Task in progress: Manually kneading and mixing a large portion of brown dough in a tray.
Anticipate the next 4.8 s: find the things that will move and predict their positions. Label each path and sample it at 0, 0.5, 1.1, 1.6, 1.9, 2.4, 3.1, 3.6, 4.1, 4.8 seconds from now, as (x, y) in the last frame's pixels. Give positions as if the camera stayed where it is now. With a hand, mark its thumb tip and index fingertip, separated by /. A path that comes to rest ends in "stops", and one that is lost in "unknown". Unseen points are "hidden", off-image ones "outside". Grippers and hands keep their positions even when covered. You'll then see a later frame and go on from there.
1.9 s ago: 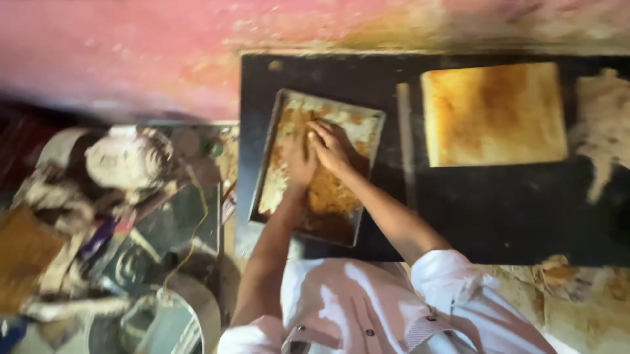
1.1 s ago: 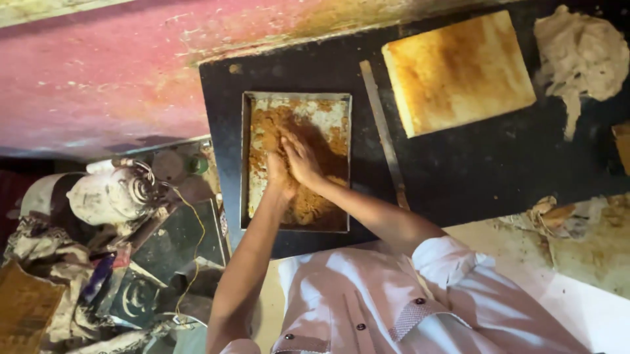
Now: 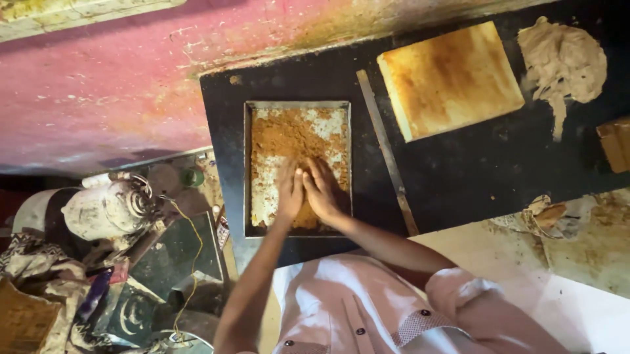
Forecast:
left hand: (302, 170)/(294, 154) (278, 158)/(293, 150) (275, 150)/(291, 139) (282, 152)/(298, 140) (274, 149)/(296, 142) (317, 216)/(294, 181) (281, 157)/(293, 171) (288, 185)/(297, 176) (264, 173)/(297, 163) (265, 156)/(282, 144)
right hand: (305, 173)/(309, 157) (295, 144)/(287, 151) (278, 160)/(275, 137) (285, 165)/(284, 141) (289, 153)/(296, 133) (315, 224)/(321, 182) (302, 154)/(310, 164) (299, 190)/(294, 175) (285, 164)/(285, 176) (286, 169)/(278, 159)

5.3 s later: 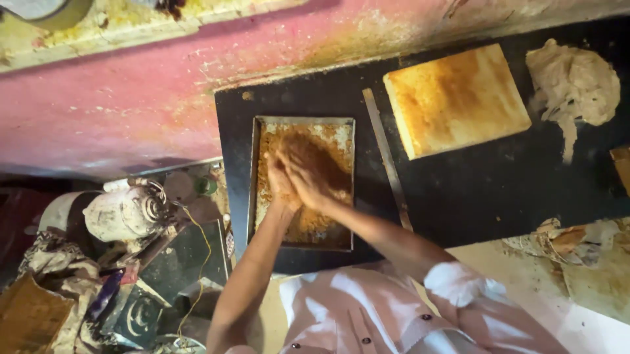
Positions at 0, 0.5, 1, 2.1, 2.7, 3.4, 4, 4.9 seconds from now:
crumbly brown dough: (304, 181) (301, 183) (311, 193) (306, 185) (310, 184) (308, 152) (306, 166) (300, 174)
left hand: (272, 151)/(288, 136) (267, 156)/(290, 146) (293, 150)/(284, 138) (283, 156)/(302, 153) (275, 158)/(295, 144) (310, 163)/(300, 149) (285, 149)/(298, 137) (276, 158)/(296, 147)
right hand: (283, 163)/(273, 146) (286, 169)/(279, 149) (307, 145)/(312, 132) (295, 156)/(291, 141) (292, 164)/(284, 145) (313, 165)/(321, 143) (296, 150)/(291, 130) (288, 160)/(277, 146)

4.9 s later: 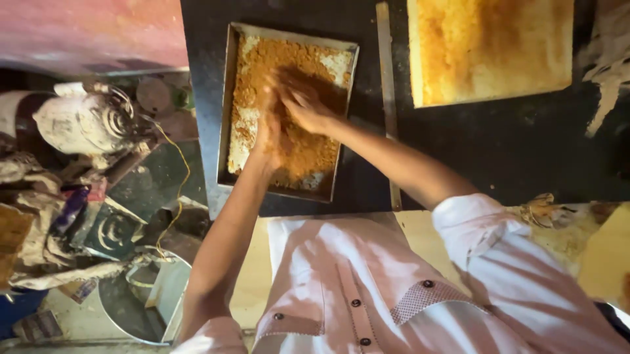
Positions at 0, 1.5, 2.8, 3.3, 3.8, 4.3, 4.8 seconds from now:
crumbly brown dough: (290, 113) (301, 116) (299, 116) (294, 116) (295, 124) (293, 120) (295, 135)
left hand: (261, 91)/(288, 78) (249, 84)/(276, 66) (272, 117)/(301, 111) (256, 108)/(287, 97) (257, 92)/(288, 84) (243, 89)/(283, 78) (285, 93)/(284, 77)
right hand: (277, 94)/(266, 75) (279, 111)/(273, 84) (289, 133)/(285, 114) (285, 115)/(277, 125) (286, 105)/(279, 80) (276, 117)/(263, 92) (290, 99)/(299, 77)

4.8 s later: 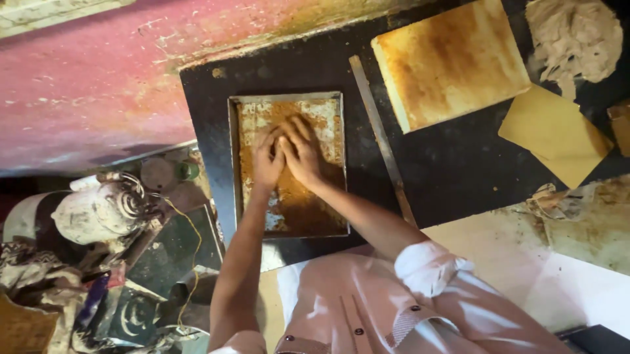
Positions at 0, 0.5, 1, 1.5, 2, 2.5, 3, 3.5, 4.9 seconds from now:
crumbly brown dough: (293, 172) (296, 165) (297, 165) (297, 151) (310, 145) (305, 133) (297, 129) (306, 128) (300, 148)
left hand: (278, 136)/(275, 123) (276, 139)/(291, 136) (263, 137)/(286, 124) (270, 124)/(292, 116) (291, 155)/(286, 134) (293, 156)/(284, 134) (286, 156)/(265, 138) (297, 143)/(308, 130) (267, 131)/(289, 117)
right hand: (284, 141)/(288, 121) (275, 143)/(271, 134) (280, 140)/(272, 120) (287, 134)/(278, 116) (327, 119)/(337, 91) (322, 183)/(297, 154) (322, 169)/(305, 157) (301, 143)/(296, 128) (287, 143)/(276, 126)

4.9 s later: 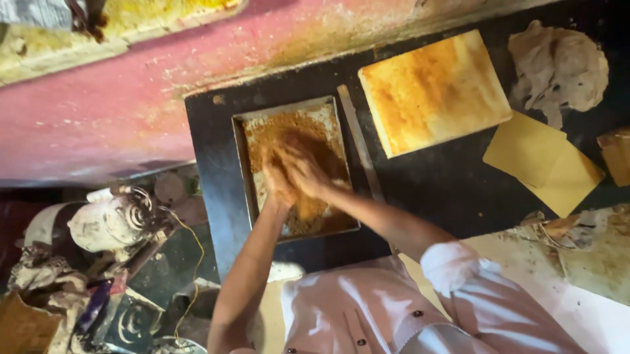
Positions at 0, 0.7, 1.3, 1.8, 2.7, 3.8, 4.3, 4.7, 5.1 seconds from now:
crumbly brown dough: (295, 165) (299, 162) (302, 174) (296, 172) (300, 173) (297, 163) (296, 161) (306, 186) (305, 170)
left hand: (265, 149)/(286, 137) (270, 141)/(286, 134) (274, 133)/(289, 121) (266, 143)/(293, 129) (277, 147)/(294, 131) (277, 156)/(296, 141) (268, 143)/(290, 130) (274, 137)/(274, 125) (275, 141)/(294, 130)
right hand: (282, 161)/(272, 145) (289, 156)/(284, 130) (287, 140)/(279, 128) (288, 147)/(279, 132) (290, 147)/(287, 130) (286, 166)/(278, 146) (290, 154)/(283, 132) (285, 140)/(283, 123) (291, 145)/(286, 125)

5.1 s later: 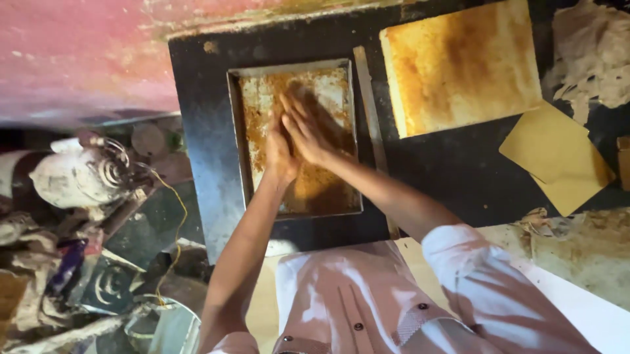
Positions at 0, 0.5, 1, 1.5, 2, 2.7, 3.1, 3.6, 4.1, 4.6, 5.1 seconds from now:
crumbly brown dough: (299, 149) (297, 144) (297, 142) (295, 136) (291, 146) (293, 151) (300, 150) (293, 150) (291, 147) (292, 143) (295, 158)
left hand: (269, 115)/(289, 103) (264, 117)/(284, 97) (284, 145)/(276, 132) (307, 166)/(309, 162) (287, 150)/(306, 144) (266, 127)/(298, 121) (263, 103)/(283, 95) (266, 117)/(286, 110) (269, 116)/(291, 106) (252, 116)/(282, 105) (270, 123)/(254, 103)
right hand: (286, 121)/(282, 97) (278, 130)/(267, 106) (309, 162)/(317, 136) (321, 189)/(326, 148) (291, 156)/(286, 137) (290, 154)/(280, 122) (312, 147)/(321, 114) (285, 128)/(283, 102) (279, 133)/(280, 112) (275, 130)/(265, 107) (289, 109)/(297, 84)

